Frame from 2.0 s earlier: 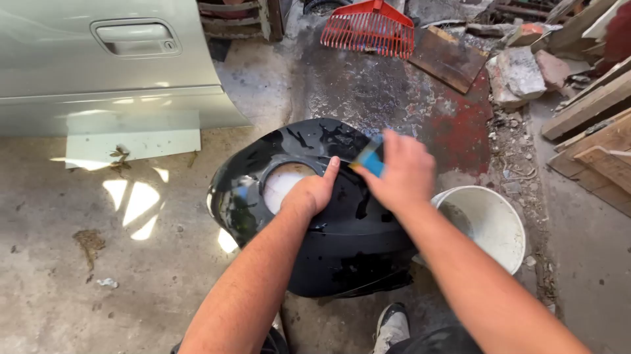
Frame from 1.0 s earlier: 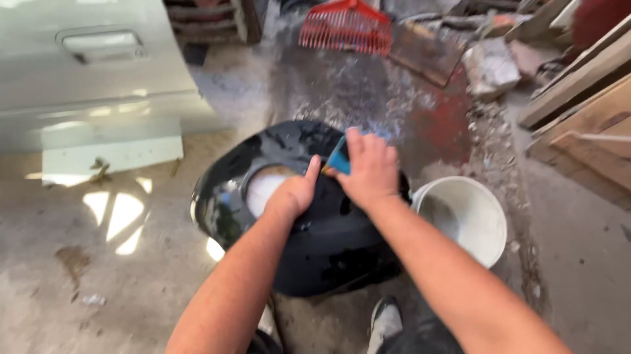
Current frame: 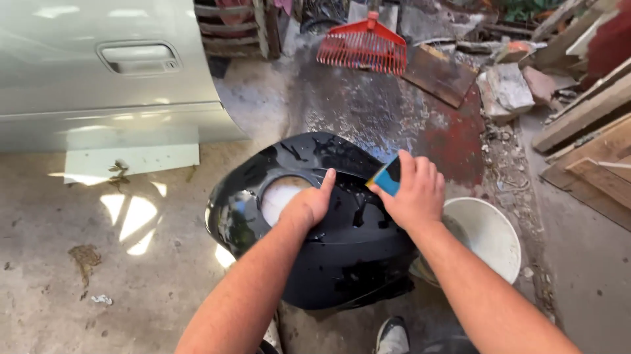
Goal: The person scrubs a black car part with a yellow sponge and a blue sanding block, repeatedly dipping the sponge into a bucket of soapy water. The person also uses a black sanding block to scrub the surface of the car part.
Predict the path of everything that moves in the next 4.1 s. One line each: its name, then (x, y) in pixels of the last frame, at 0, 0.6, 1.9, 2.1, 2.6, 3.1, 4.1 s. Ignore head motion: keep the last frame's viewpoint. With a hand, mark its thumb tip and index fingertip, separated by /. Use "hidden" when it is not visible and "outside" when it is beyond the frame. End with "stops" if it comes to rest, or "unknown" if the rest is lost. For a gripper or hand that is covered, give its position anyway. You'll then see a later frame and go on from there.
blue sanding block: (389, 177) (348, 166) (378, 191) (375, 188) (333, 240) (339, 236) (349, 227)
yellow sandpaper sheet: (374, 182) (338, 175) (370, 215) (367, 215) (357, 214) (372, 196) (358, 189)
right hand: (372, 193)/(402, 153) (337, 182)/(358, 143) (381, 201)/(382, 169) (379, 204)/(373, 173) (343, 249)/(330, 237) (338, 233)/(339, 213) (350, 187)/(374, 164)

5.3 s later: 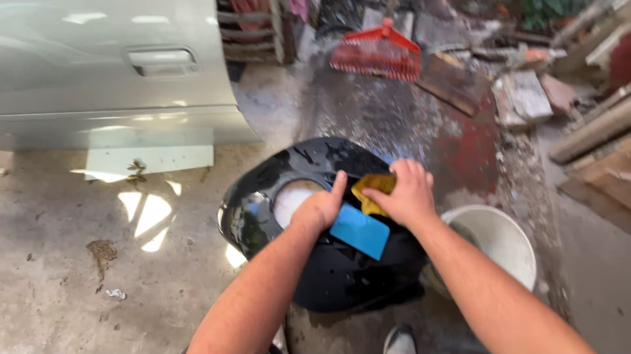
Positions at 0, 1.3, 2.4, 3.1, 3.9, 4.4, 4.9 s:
yellow sandpaper sheet: (374, 192) (313, 167) (315, 171) (309, 170) (364, 190) (337, 175) (341, 175)
right hand: (364, 196)/(393, 173) (305, 177)/(318, 143) (315, 186)/(323, 153) (306, 186)/(316, 153) (355, 200)/(379, 168) (336, 184)/(359, 159) (336, 184)/(363, 157)

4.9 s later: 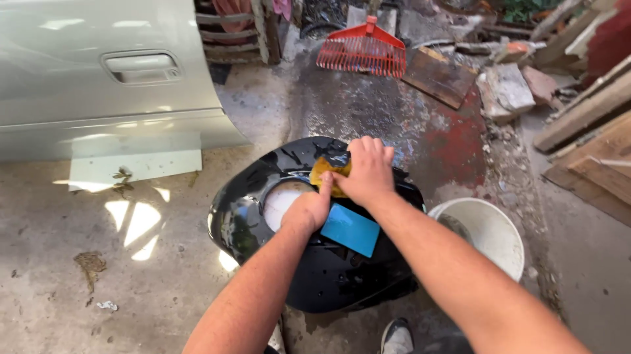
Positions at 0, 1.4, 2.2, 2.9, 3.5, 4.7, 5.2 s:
yellow sandpaper sheet: (330, 174) (368, 189) (384, 192) (350, 185) (363, 192) (414, 209) (470, 186)
left hand: (326, 172)/(316, 205) (332, 170)/(318, 206) (330, 171)/(317, 205) (330, 173)/(316, 205) (329, 173)/(312, 204) (329, 222)/(305, 194) (333, 245)/(362, 209)
right hand: (325, 183)/(351, 154) (358, 187)/(387, 164) (371, 198)/(394, 169) (337, 194)/(367, 165) (354, 197)/(383, 171) (426, 212)/(425, 211) (467, 206)/(488, 190)

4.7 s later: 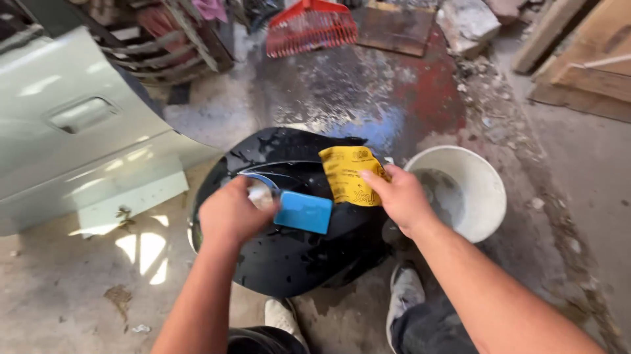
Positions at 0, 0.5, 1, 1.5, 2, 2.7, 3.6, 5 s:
blue sanding block: (303, 211) (308, 211) (316, 209) (333, 212) (308, 200) (296, 201) stops
yellow sandpaper sheet: (354, 175) (410, 136) (378, 165) (361, 180) (437, 147) (416, 203) (377, 175) (373, 173)
left hand: (273, 209)/(252, 189) (283, 230)/(305, 188) (309, 239)/(310, 186) (306, 235)/(331, 193) (296, 226)/(302, 182) (295, 183)/(273, 205) stops
right hand: (363, 175)/(368, 174) (412, 157)/(430, 136) (382, 156)/(392, 143) (372, 187)/(370, 166) (435, 143)/(449, 129) (427, 203)/(433, 201) (366, 182)/(384, 172) (360, 184)/(385, 173)

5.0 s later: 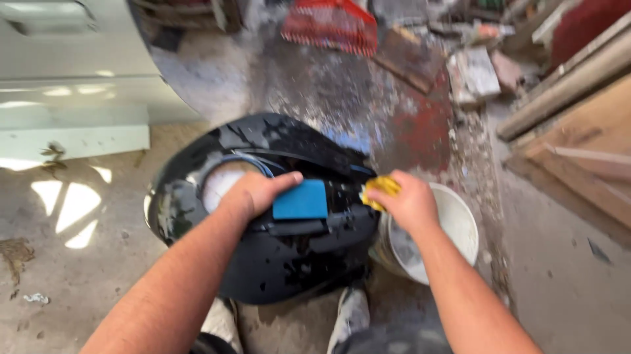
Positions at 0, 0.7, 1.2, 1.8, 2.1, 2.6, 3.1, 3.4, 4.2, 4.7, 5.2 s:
yellow sandpaper sheet: (380, 192) (371, 175) (375, 183) (366, 180) (392, 184) (385, 185) (376, 171) (374, 170) (374, 173) (391, 183) (380, 173)
left hand: (305, 181)/(270, 191) (307, 179)/(271, 190) (303, 181)/(270, 193) (306, 180)/(273, 191) (303, 179)/(268, 191) (302, 180)/(268, 193) (304, 180)/(270, 193) (304, 179)/(269, 190) (303, 182)/(273, 191) (291, 181)/(269, 182) (294, 178)/(268, 187)
right hand: (364, 199)/(391, 195) (353, 181)/(381, 180) (357, 189)/(385, 188) (349, 185)/(376, 182) (379, 184)/(395, 177) (369, 195)/(382, 185) (355, 179)/(378, 178) (353, 179)/(374, 179) (351, 188)/(376, 182) (377, 190)/(383, 187) (366, 184)/(382, 177)

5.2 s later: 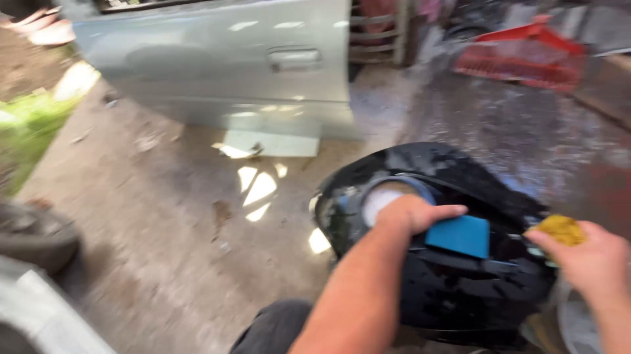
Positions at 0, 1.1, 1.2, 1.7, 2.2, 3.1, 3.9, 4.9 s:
yellow sandpaper sheet: (560, 231) (560, 232) (562, 235) (555, 231) (567, 245) (552, 240) (566, 250) (551, 238)
left hand: (456, 210)/(419, 212) (469, 214)/(422, 218) (468, 215)/(420, 219) (470, 216)/(423, 219) (467, 213)/(420, 217) (472, 214)/(423, 219) stops
right hand: (536, 239)/(561, 236) (523, 236)/(561, 244) (522, 240)/(560, 247) (518, 235)/(558, 244) (531, 252)/(577, 257) (522, 246)/(558, 250) (534, 259)/(574, 265) (519, 244)/(558, 247)

